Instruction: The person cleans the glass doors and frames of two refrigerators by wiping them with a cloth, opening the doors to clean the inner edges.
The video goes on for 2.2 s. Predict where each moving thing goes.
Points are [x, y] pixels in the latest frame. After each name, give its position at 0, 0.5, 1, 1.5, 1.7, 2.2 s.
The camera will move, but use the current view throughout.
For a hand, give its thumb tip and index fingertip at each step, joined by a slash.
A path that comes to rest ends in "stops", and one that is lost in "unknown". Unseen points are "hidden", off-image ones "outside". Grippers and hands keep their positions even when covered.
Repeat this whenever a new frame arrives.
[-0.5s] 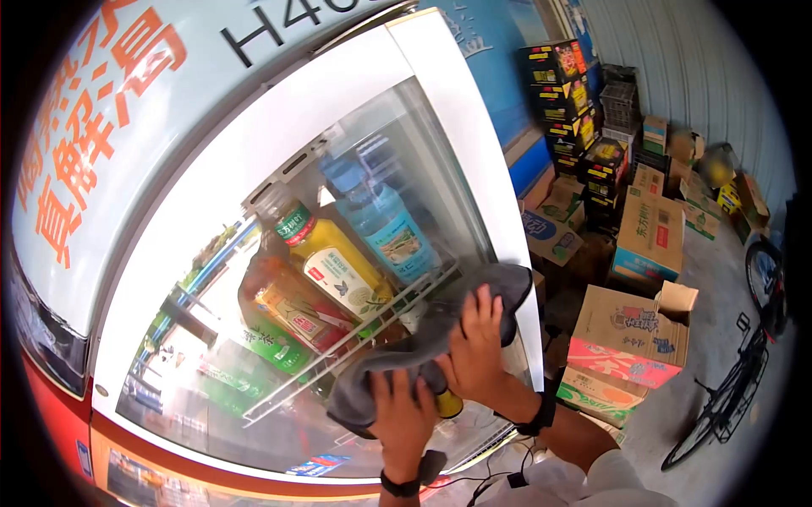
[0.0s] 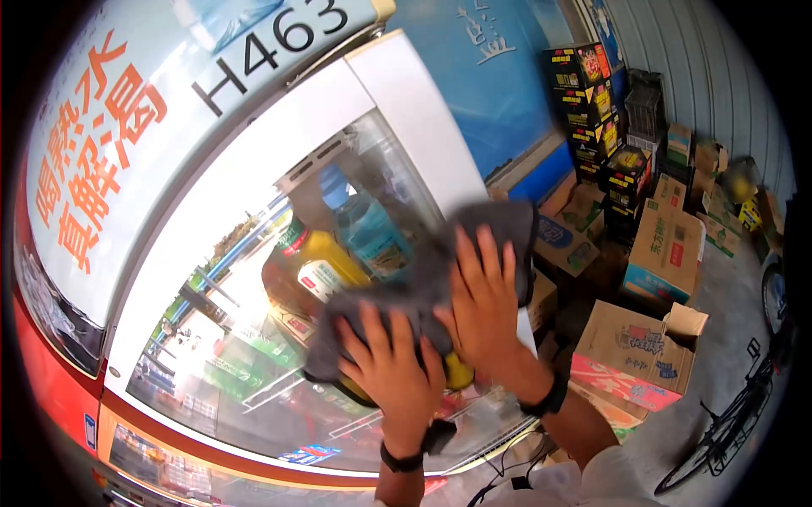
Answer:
gray and yellow cleaning cloth: [422, 304] [423, 255] [425, 233] [430, 243] [407, 205] [441, 299]
left hand: [419, 346]/[386, 308] [427, 318]/[386, 277] [443, 300]/[396, 247] [450, 314]/[404, 264] [439, 275]/[380, 224] [432, 356]/[402, 311]
right hand: [429, 307]/[428, 253] [447, 257]/[447, 186] [457, 244]/[452, 166] [455, 254]/[452, 180] [423, 202]/[415, 118] [444, 311]/[458, 261]

